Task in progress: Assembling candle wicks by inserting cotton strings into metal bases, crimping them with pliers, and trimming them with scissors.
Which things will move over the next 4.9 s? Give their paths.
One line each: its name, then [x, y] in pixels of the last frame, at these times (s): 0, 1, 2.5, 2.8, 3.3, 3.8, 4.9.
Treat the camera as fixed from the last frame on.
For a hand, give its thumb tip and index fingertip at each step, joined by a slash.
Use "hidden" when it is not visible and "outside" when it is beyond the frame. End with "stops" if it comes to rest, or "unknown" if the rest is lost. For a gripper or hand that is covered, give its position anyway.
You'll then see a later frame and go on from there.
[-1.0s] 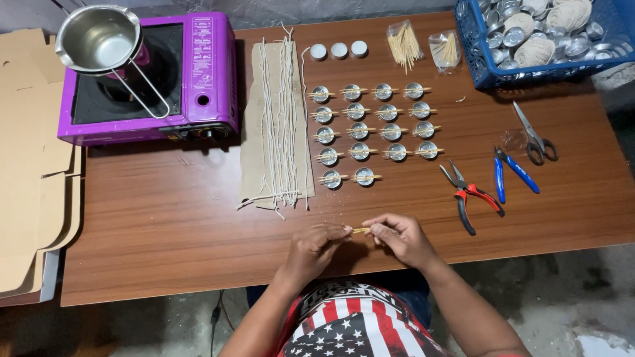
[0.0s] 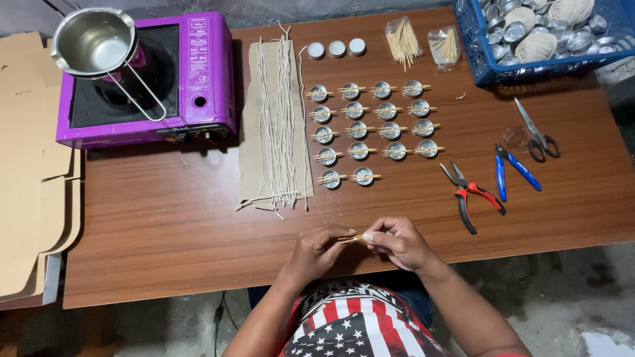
wooden toothpick holder with wick: [354, 238] [355, 235] [354, 228] [354, 228] [356, 225] [343, 217] [341, 218]
left hand: [348, 240]/[351, 235] [347, 235]/[349, 221] [349, 235]/[351, 231] [349, 233]/[352, 230] [350, 230]/[352, 226] [333, 219]/[334, 213] [328, 218]/[331, 213]
right hand: [366, 238]/[366, 236] [366, 236]/[367, 233] [363, 232]/[364, 225] [365, 231]/[365, 225] [365, 229]/[365, 224] [440, 136]/[440, 130] [492, 30]/[496, 37]

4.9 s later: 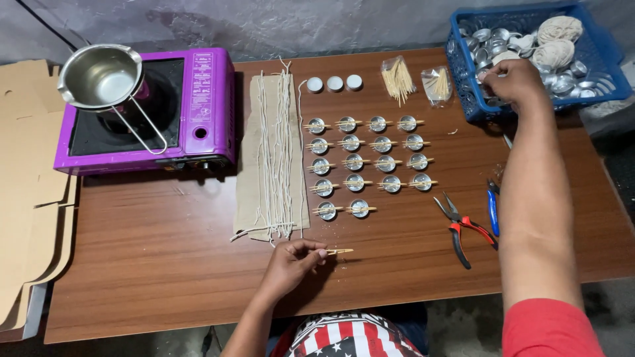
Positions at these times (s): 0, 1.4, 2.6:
wooden toothpick holder with wick: [336, 252] [397, 210] [394, 206]
small aluminum tealight cup: [484, 76] [396, 209] [393, 208]
left hand: [323, 253]/[326, 248] [388, 214]/[382, 207] [361, 298]/[365, 260]
right hand: [482, 75]/[485, 82] [410, 217]/[409, 212] [441, 222]/[446, 205]

